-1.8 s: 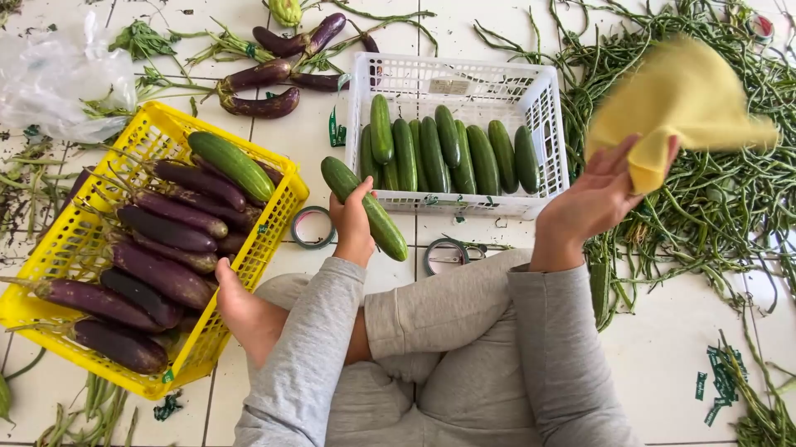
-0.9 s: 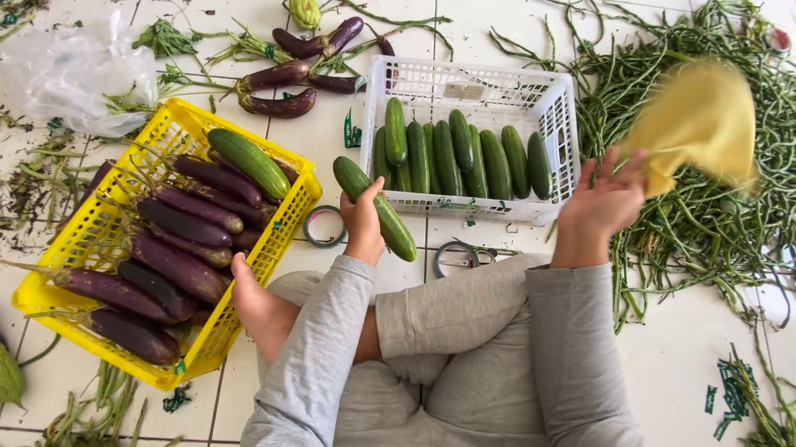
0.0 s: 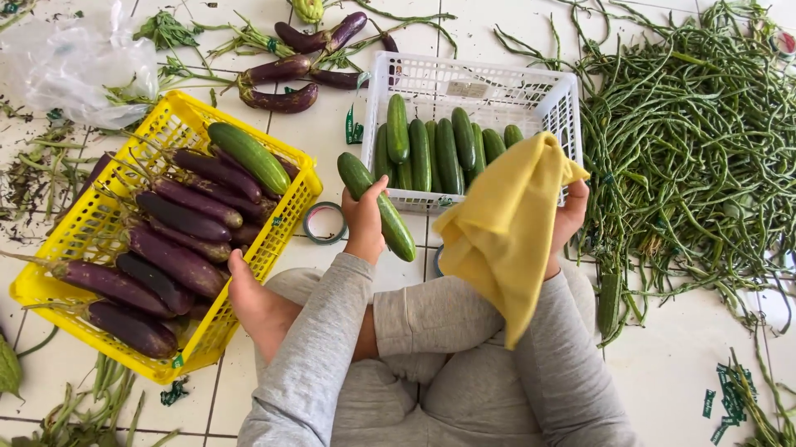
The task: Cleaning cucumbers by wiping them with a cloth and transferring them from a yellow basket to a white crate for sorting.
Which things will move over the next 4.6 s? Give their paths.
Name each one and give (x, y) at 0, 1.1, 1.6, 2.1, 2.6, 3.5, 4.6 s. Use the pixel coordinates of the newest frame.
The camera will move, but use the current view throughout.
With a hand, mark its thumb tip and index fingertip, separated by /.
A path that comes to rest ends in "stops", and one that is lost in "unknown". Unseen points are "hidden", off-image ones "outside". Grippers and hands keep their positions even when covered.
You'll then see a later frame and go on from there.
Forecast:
green cucumber: (377, 206) (381, 217) (430, 332) (507, 445) (445, 357) (435, 321) (429, 378)
yellow cloth: (507, 230) (456, 312) (512, 337) (552, 396) (502, 357) (483, 365) (435, 402)
left hand: (385, 173)/(369, 178) (374, 202)/(361, 195) (434, 339)/(429, 311) outside/(506, 402) (448, 371)/(444, 323) (419, 324)/(413, 293) (418, 339)/(435, 327)
right hand: (585, 179)/(575, 175) (438, 304)/(440, 291) (577, 333)/(568, 305) (609, 405)/(630, 384) (526, 340)/(527, 335) (507, 343)/(508, 321) (440, 372)/(455, 342)

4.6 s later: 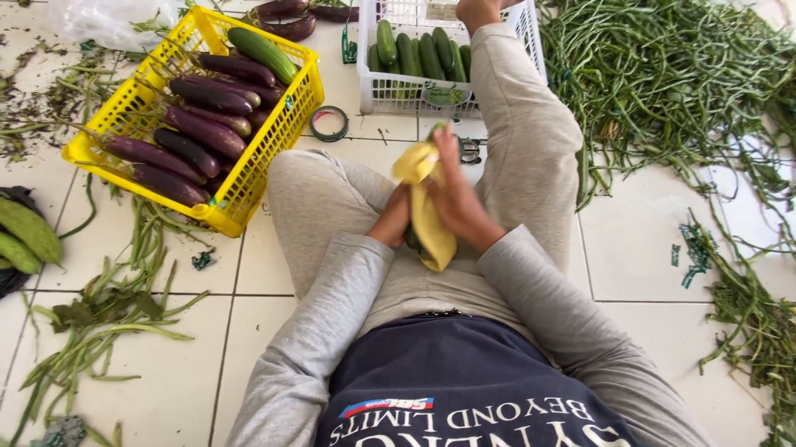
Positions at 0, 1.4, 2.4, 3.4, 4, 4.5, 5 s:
green cucumber: (420, 199) (420, 197) (408, 169) (438, 199) (444, 202) (438, 190) (453, 158)
yellow cloth: (424, 199) (413, 162) (434, 155) (436, 172) (446, 163) (436, 178) (452, 159)
left hand: (410, 175)/(424, 176) (417, 176)/(426, 157) (389, 164)/(408, 157) (427, 182)/(433, 170) (429, 188)/(434, 169) (423, 190)/(427, 156) (395, 184)/(397, 184)
right hand: (427, 179)/(435, 132) (423, 171)/(425, 135) (457, 166)/(458, 154) (439, 158)/(462, 133) (449, 155)/(466, 137) (435, 181)/(439, 179) (453, 164)/(466, 150)

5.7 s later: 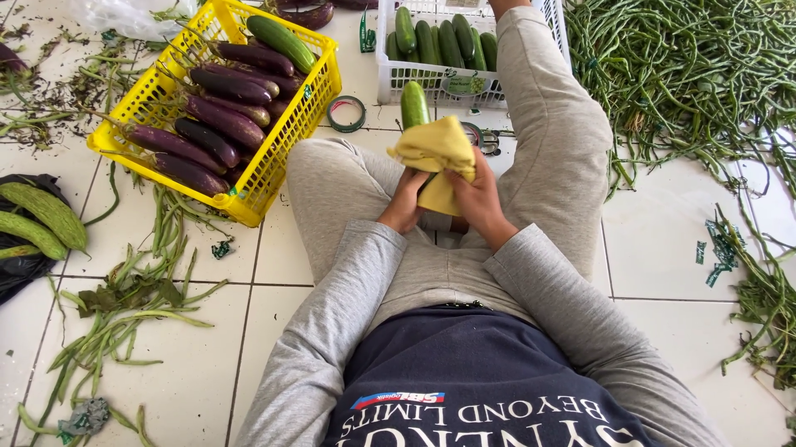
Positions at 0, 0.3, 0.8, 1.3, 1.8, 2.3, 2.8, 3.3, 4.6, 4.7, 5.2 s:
green cucumber: (419, 134) (441, 149) (469, 182) (466, 182) (462, 179) (472, 185) (464, 186) (457, 186) stops
yellow cloth: (437, 158) (518, 117) (492, 129) (487, 134) (486, 132) (519, 189) (496, 177) (474, 166) (498, 171) (466, 165) (465, 161)
left hand: (428, 163)/(426, 150) (447, 171)/(442, 168) (469, 213)/(464, 207) (466, 210)/(460, 204) (449, 206)/(442, 194) (456, 212)/(454, 195) (455, 210)/(453, 199) (458, 214)/(441, 186) (464, 222)/(454, 219) (459, 211)/(451, 197) (459, 211)/(448, 208)
right hand: (446, 165)/(452, 148) (543, 127)/(523, 120) (505, 129)/(498, 135) (498, 131)/(498, 140) (493, 136)/(500, 139) (524, 131)/(507, 164) (513, 127)/(502, 152) (495, 129)/(490, 139) (510, 125)/(505, 147) (482, 140)/(485, 145) (476, 142)/(485, 143)

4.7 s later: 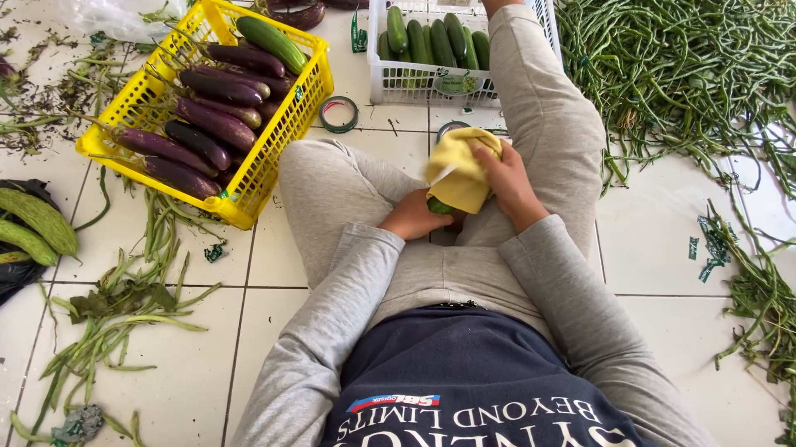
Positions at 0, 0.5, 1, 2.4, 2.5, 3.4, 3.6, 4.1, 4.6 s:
green cucumber: (450, 195) (451, 191) (452, 193) (423, 183) (421, 151) (418, 154) (412, 167) (422, 157) (393, 160)
yellow cloth: (460, 168) (459, 164) (464, 167) (432, 151) (408, 155) (467, 153) (443, 163) (450, 164) (441, 158)
left hand: (454, 214)/(446, 199) (454, 214)/(443, 211) (449, 220)/(444, 218) (397, 156)/(432, 162) (380, 155)/(410, 149) (396, 149)/(397, 137) (387, 151)/(413, 148) (424, 167)/(437, 149) (403, 154)/(411, 147)
right hand: (476, 143)/(479, 147) (470, 145)/(479, 146) (477, 141)/(480, 146) (421, 190)/(422, 155) (406, 196)/(410, 159) (471, 151)/(470, 148) (436, 177)/(440, 163) (437, 170)/(436, 158) (457, 160)/(464, 140)

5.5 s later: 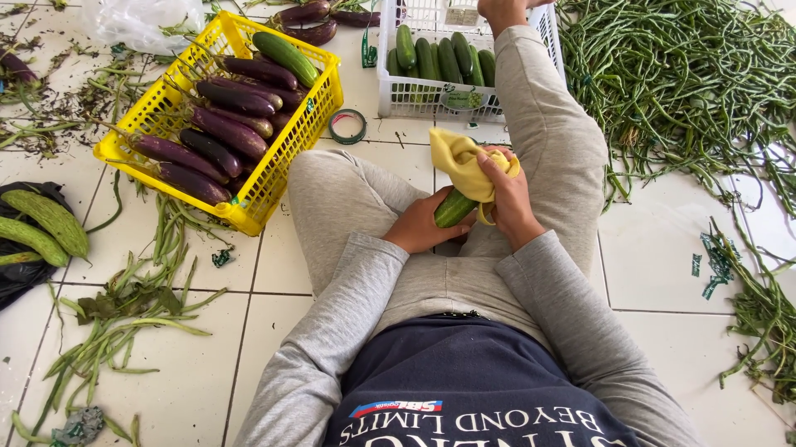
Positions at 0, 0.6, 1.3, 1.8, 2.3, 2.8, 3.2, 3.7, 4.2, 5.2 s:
green cucumber: (460, 202) (456, 215) (449, 219) (452, 215) (454, 214) (453, 214) (441, 201) (454, 225) (454, 220) (450, 209)
yellow cloth: (473, 168) (477, 180) (470, 192) (459, 182) (453, 175) (454, 171) (458, 160) (478, 198) (476, 188) (473, 179)
left hand: (470, 227)/(459, 187) (468, 236)/(466, 215) (459, 243)/(460, 233) (457, 238)/(458, 215) (462, 237)/(458, 213) (468, 238)/(460, 228) (458, 218)/(452, 212) (461, 254)/(463, 241) (458, 247)/(456, 240) (406, 185)/(456, 174)
right hand: (481, 153)/(484, 148) (492, 153)/(489, 157) (502, 152)/(485, 163) (496, 155)/(483, 160) (492, 153)/(482, 164) (484, 158)/(479, 165) (487, 159)/(480, 173) (490, 172)/(486, 182) (489, 156)/(486, 171) (490, 157)/(490, 146)

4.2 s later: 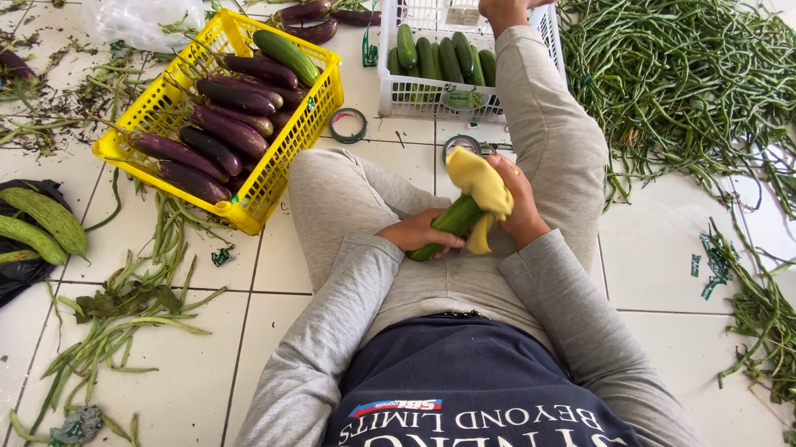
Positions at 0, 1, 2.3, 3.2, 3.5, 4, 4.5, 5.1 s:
green cucumber: (458, 219) (454, 207) (413, 173) (455, 206) (460, 207) (458, 207) (454, 217) (439, 185)
yellow cloth: (480, 186) (477, 177) (512, 155) (466, 163) (468, 164) (467, 163) (464, 166) (484, 144)
left hand: (462, 245)/(459, 238) (411, 182)/(460, 173) (412, 166)/(421, 173) (455, 229)/(452, 210) (460, 239)/(457, 225) (462, 240)/(460, 227) (457, 245)/(458, 236) (453, 213)/(450, 205)
right hand: (494, 155)/(491, 169) (495, 155)/(494, 145) (551, 142)/(555, 129) (452, 170)/(474, 163) (458, 164)/(473, 157) (464, 162)/(477, 150) (462, 166)/(475, 154) (510, 140)/(487, 136)

